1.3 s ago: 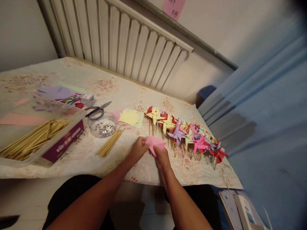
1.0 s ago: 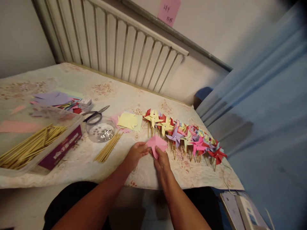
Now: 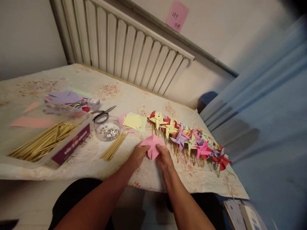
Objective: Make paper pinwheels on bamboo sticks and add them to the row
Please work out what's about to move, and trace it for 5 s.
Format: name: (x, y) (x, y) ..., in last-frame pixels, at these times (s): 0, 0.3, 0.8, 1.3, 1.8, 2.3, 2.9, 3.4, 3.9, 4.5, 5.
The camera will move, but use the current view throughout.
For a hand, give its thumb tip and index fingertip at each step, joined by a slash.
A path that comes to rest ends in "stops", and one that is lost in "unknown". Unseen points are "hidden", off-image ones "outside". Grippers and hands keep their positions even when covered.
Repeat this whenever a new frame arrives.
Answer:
left hand: (153, 146)/(153, 144) (154, 150)/(156, 146) (154, 151)/(156, 148) (154, 148)/(155, 149) (153, 145)/(152, 149) (153, 148)/(151, 153) stops
right hand: (157, 144)/(156, 142) (158, 146)/(158, 147) (155, 148)/(154, 148) (160, 144)/(159, 145) (156, 161)/(153, 154) (156, 152)/(154, 154) (156, 150)/(155, 154) stops

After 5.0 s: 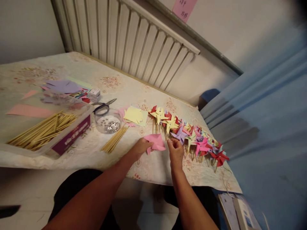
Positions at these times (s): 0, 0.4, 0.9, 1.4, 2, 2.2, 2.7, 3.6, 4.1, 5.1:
light pink paper pinwheel: (155, 142) (156, 148) (156, 151) (161, 141) (156, 142) stops
left hand: (155, 144)/(153, 147) (155, 149)/(156, 151) (154, 152)/(155, 153) (151, 135)/(155, 139) (156, 141)/(154, 142) (155, 141)/(154, 142) (154, 141)/(152, 143) (154, 141)/(151, 143) (154, 142)/(152, 144) (155, 142)/(152, 146)

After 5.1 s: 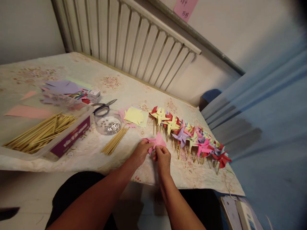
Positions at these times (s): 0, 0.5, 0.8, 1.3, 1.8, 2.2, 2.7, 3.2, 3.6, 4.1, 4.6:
light pink paper pinwheel: (156, 142) (157, 142) (156, 142) (156, 142) (156, 142) (156, 142) (158, 142) (158, 144) (159, 149) (159, 152) (162, 145)
left hand: (156, 144)/(153, 148) (156, 143)/(153, 148) (156, 143)/(153, 147) (156, 143)/(153, 145) (156, 143)/(154, 145) (157, 144)/(154, 145) (158, 145)/(155, 147) (156, 145)/(153, 147) (158, 149)/(157, 150) (158, 153)/(159, 152) (154, 138)/(158, 143)

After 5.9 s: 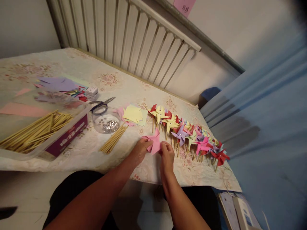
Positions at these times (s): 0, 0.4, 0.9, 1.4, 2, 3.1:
right hand: (163, 144)/(161, 143) (159, 154)/(159, 148) (157, 147)/(156, 150) (157, 144)/(156, 149) stops

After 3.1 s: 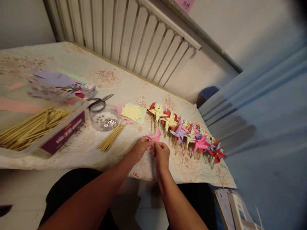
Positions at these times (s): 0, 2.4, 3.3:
light pink paper pinwheel: (154, 138) hidden (146, 134)
right hand: (155, 142)/(155, 147) (130, 119)/(129, 120) (157, 154)/(153, 155)

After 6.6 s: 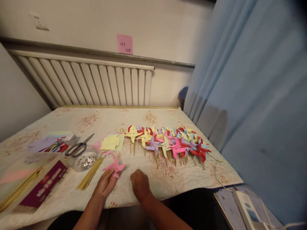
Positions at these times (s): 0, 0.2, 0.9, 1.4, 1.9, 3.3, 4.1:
light pink paper pinwheel: (116, 167) (116, 167) (115, 168) (118, 168) (120, 168) (131, 174) (133, 175)
right hand: (133, 177)/(132, 181) (133, 177)/(132, 181) (133, 178)/(132, 183) (133, 178)/(132, 183) (133, 178)/(132, 182) (138, 181)/(135, 184) (137, 181)/(134, 185)

